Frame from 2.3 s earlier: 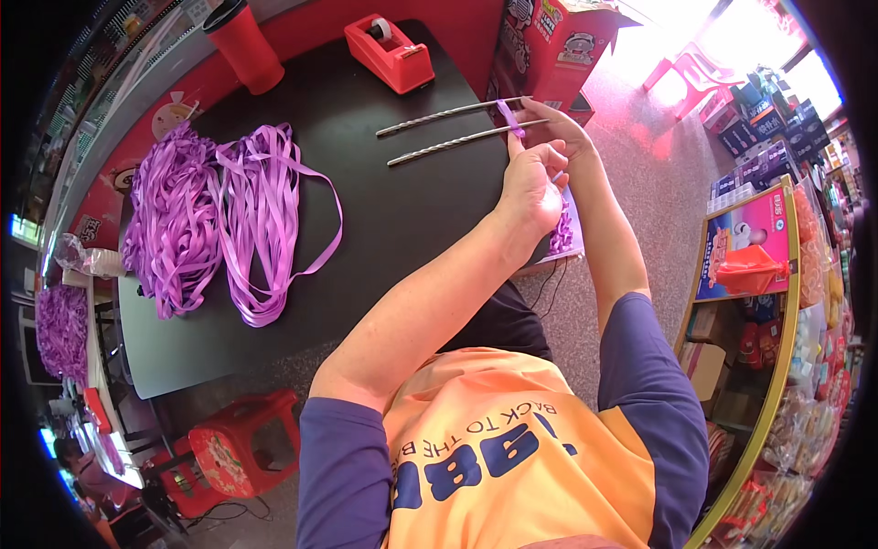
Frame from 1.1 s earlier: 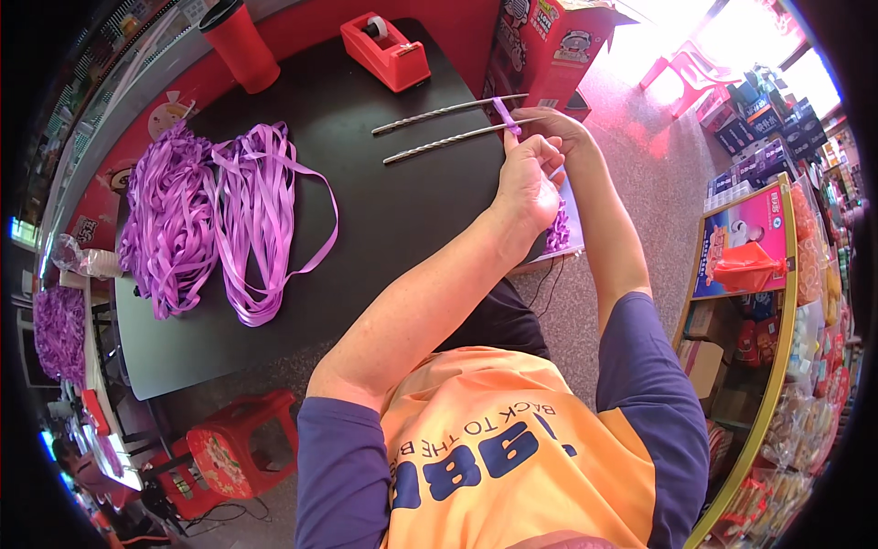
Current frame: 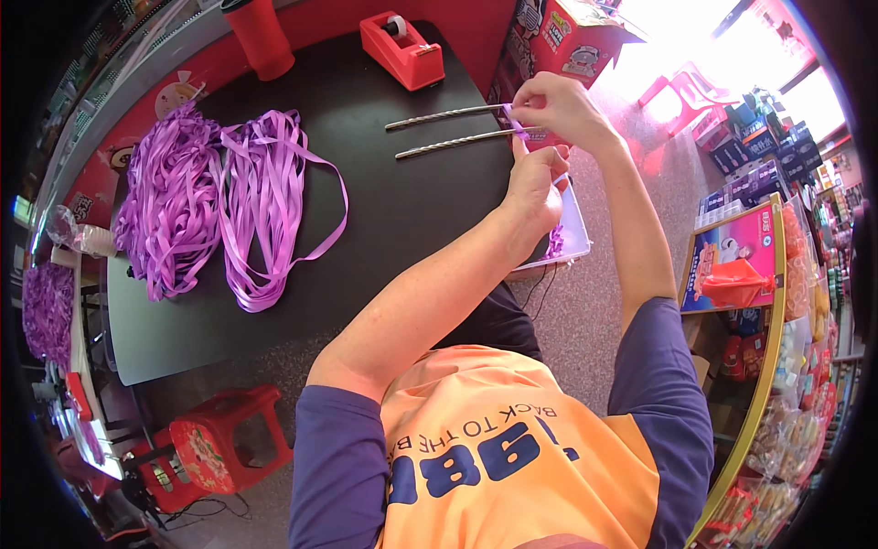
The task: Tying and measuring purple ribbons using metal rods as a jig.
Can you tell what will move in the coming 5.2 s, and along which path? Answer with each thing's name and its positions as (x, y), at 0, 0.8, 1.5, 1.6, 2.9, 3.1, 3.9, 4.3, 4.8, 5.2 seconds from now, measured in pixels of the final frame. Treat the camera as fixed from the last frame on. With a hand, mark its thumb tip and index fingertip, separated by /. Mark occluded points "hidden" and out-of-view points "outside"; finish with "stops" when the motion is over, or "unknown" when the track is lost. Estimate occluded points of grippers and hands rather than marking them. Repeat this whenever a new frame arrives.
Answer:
left hand: (565, 161)/(525, 124) (564, 158)/(535, 123) (564, 161)/(535, 125) (562, 161)/(535, 125) (486, 193)/(479, 137) unknown
right hand: (516, 108)/(522, 99) (515, 110)/(521, 110) (526, 113)/(528, 122) (518, 115)/(521, 127) (502, 123)/(502, 127) (522, 124)/(522, 129) (549, 198)/(543, 195) (641, 132)/(633, 120) (265, 129)/(255, 126) (249, 120)/(246, 114)

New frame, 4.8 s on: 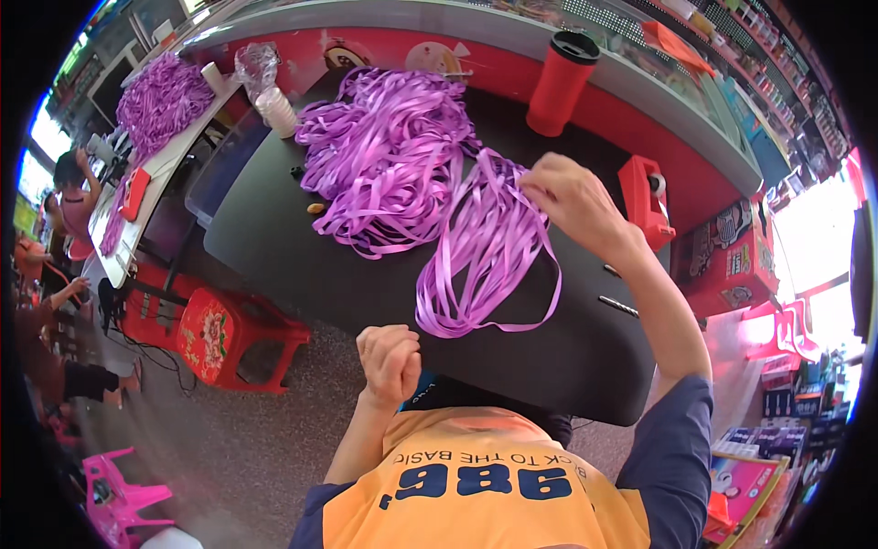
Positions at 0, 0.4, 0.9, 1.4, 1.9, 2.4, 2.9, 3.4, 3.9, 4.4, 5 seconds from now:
purple ribbon: hidden hidden (602, 307) (694, 427) (688, 306) (663, 307) (651, 314) (646, 319) (631, 316) (624, 312) (623, 317)
left hand: (420, 347)/(418, 345) (426, 347)/(424, 344) (415, 349)/(414, 344) (483, 361)/(491, 360) (689, 307)/(684, 297) (679, 296)/(672, 290) stops
right hand: (535, 194)/(527, 182) (504, 152)/(502, 143) (720, 317)/(702, 322) (722, 390)/(722, 377) (699, 315)/(698, 306) (669, 320)/(668, 309) (668, 313)/(664, 302) (645, 309)/(645, 300) (615, 329)/(616, 323) (592, 339)/(592, 334) (582, 351)/(583, 345)

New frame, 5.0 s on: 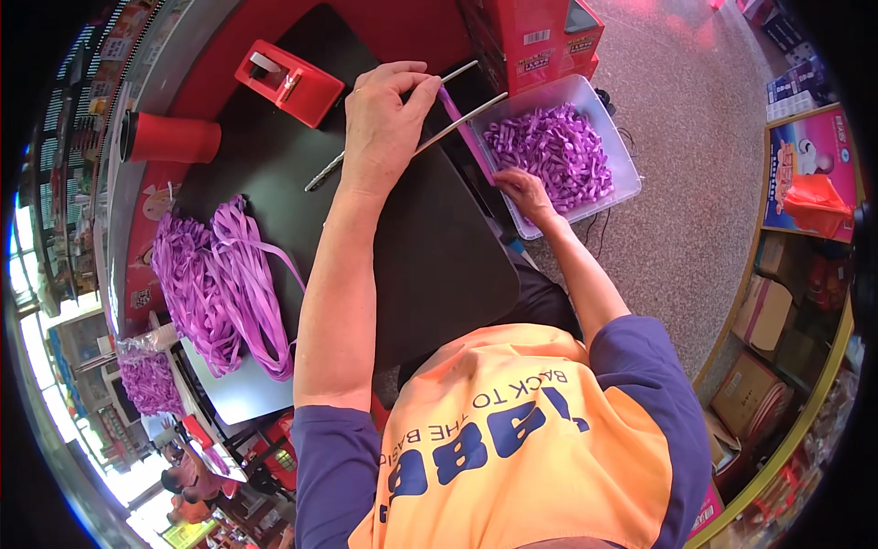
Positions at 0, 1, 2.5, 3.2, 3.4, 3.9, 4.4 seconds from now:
purple ribbon: (468, 135) (543, 209) (501, 153) (466, 116) (442, 65) (471, 93) (468, 101)
left hand: (435, 82)/(430, 80) (445, 73)/(440, 70) (434, 94)/(441, 79) (439, 89)/(445, 76) (436, 91)/(439, 79) (440, 91)/(441, 80) (438, 85)/(445, 69)
right hand: (501, 185)/(496, 179) (666, 430)/(624, 360) (568, 203)/(545, 210) (613, 82)/(498, 122) outside/(404, 15) (484, 56)/(469, 81) (511, 96)/(487, 119)

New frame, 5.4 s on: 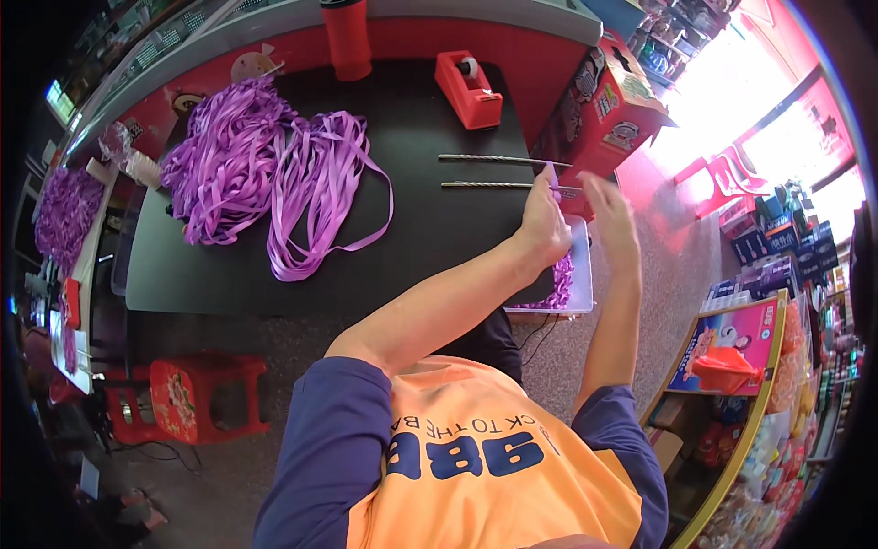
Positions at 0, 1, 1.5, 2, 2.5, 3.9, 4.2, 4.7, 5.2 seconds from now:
piece of clear tape: hidden (491, 71) (493, 95) (498, 99) hidden hidden (590, 207) hidden hidden
left hand: (545, 165)/(572, 173) (555, 176)/(574, 176) (557, 175)/(575, 174) (560, 175)/(578, 175) (560, 178)/(564, 181) (571, 191)/(565, 187) (575, 196)/(569, 189) (584, 205)/(570, 187) (584, 208)/(570, 186)
right hand: (594, 175)/(578, 175) (494, 70)/(501, 81) (502, 102)/(506, 111) (502, 107)/(505, 117) (561, 139)/(559, 157) (586, 209)/(580, 201) (602, 212)/(598, 209) (559, 170)/(561, 174) (553, 171)/(556, 176)

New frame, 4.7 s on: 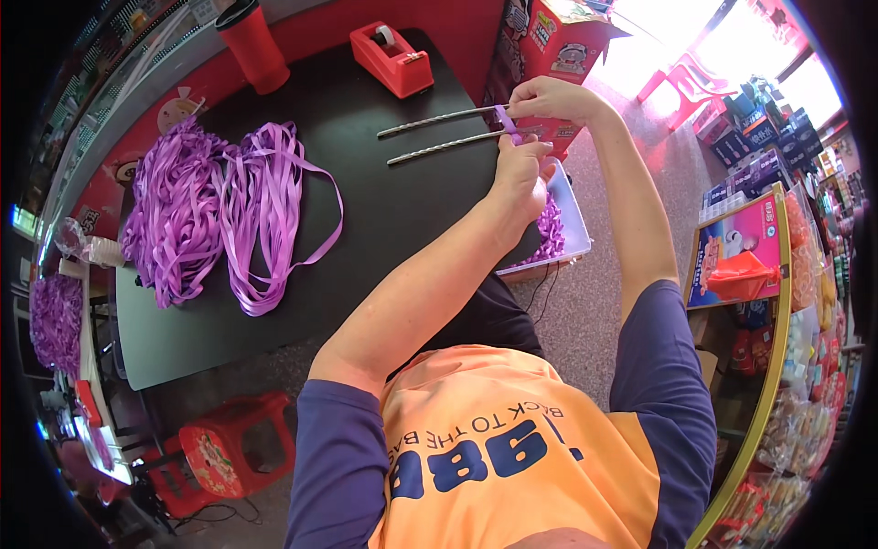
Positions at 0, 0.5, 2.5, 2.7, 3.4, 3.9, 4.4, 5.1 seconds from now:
right hand: (511, 112)/(515, 115) (505, 115)/(511, 119) (509, 117)/(505, 121) (512, 115)/(508, 120) (522, 108)/(509, 122) (531, 103)/(513, 120) (523, 110)/(518, 118) (515, 134)/(507, 136)

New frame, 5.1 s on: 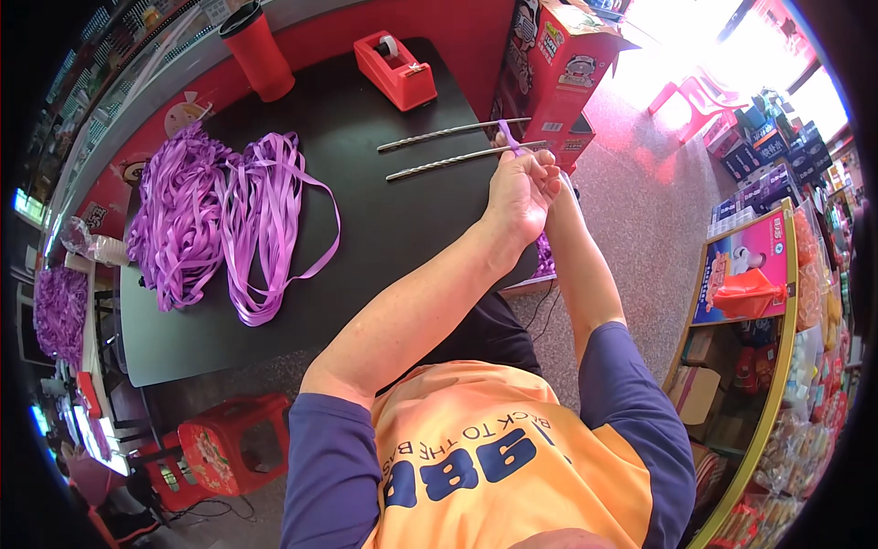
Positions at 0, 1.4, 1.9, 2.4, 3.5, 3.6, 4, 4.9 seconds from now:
purple ribbon: (510, 137) (512, 139) (513, 138) (514, 140) (515, 153) (518, 154) (592, 154) hidden
left hand: (542, 171)/(534, 152) (559, 185)/(526, 144) (557, 181)/(531, 142) (558, 182)/(534, 143) (402, 287)/(426, 263) (401, 291)/(424, 263) (403, 298)/(431, 265) (277, 348)/(270, 318)
right hand: (520, 148)/(512, 150) (520, 128)/(516, 131) (520, 127)/(528, 137) (526, 131)/(529, 133) (499, 137)/(500, 141) (501, 137)/(503, 142) (572, 140)/(577, 146) (306, 117)/(302, 114)

